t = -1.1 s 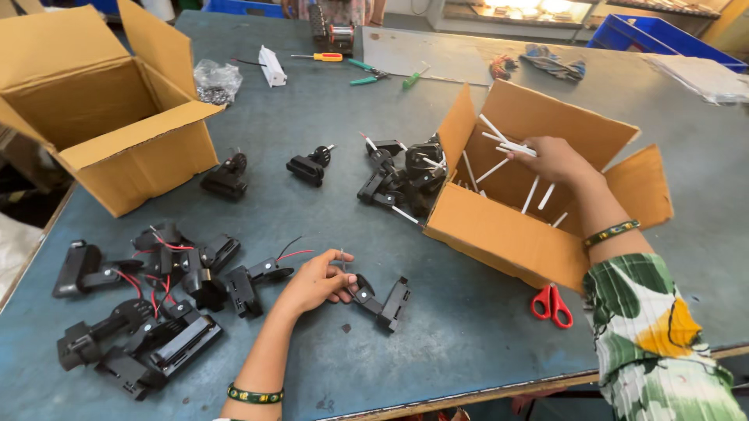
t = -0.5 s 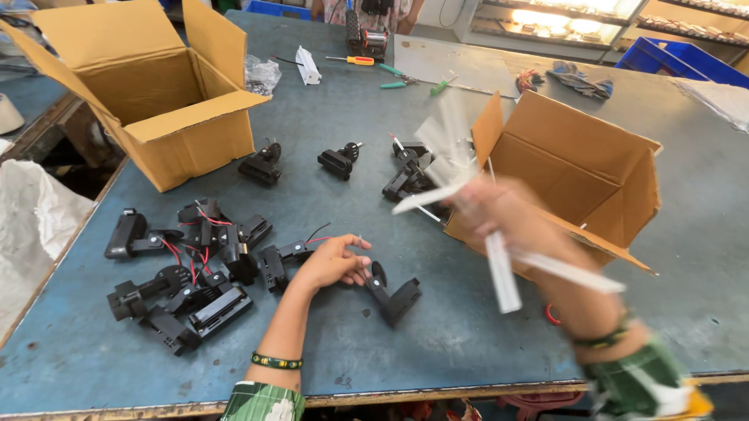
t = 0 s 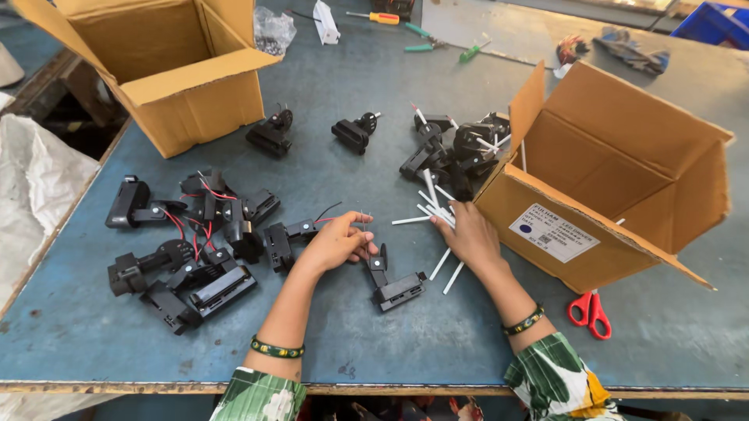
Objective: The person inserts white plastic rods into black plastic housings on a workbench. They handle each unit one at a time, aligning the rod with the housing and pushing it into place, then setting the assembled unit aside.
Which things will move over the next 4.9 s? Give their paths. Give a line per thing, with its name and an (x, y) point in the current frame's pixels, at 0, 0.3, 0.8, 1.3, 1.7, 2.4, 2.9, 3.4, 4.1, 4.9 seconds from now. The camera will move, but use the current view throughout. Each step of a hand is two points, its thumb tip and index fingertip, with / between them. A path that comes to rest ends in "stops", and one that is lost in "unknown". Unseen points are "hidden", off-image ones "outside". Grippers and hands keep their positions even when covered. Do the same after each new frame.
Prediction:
single white plastic rod: hidden hidden hidden hidden (457, 183) (456, 138) (432, 192) (434, 199) (436, 197) (584, 59)
black plastic housing with wires: (391, 284) (392, 284) (394, 285) (394, 284) (391, 281) (373, 256) (378, 261) stops
left hand: (371, 234)/(373, 222) (367, 238)/(370, 222) (372, 237)/(375, 233) (374, 236)/(378, 232) (378, 231)/(383, 224) (371, 211)/(378, 206) (387, 225)/(390, 220) (380, 218)/(383, 211) stops
right hand: (431, 218)/(450, 202) (448, 211)/(452, 202) (434, 221)/(444, 214) (444, 225)/(450, 225) (453, 208)/(457, 209) (429, 167)/(424, 168) (412, 213)/(410, 208) (408, 220)/(408, 214) (411, 217)/(409, 212) (498, 109)/(490, 106)

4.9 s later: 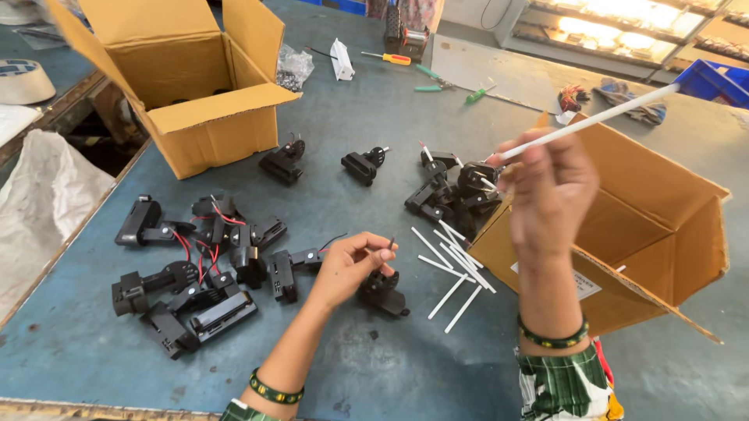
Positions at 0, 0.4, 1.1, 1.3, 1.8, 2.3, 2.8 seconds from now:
single white plastic rod: (589, 122) (443, 198) (435, 201) (432, 202) (442, 213) (430, 215) (408, 235)
left hand: (388, 253)/(393, 248) (384, 249)/(390, 239) (387, 252)/(393, 244) (387, 253)/(393, 243) (387, 257)/(389, 245) (385, 303)/(389, 253) (379, 298)/(375, 277)
right hand: (507, 160)/(500, 156) (424, 215)/(416, 211) (417, 222)/(410, 219) (416, 223)/(408, 220) (415, 234)/(412, 230) (414, 231)/(416, 230) (389, 262)/(388, 255)

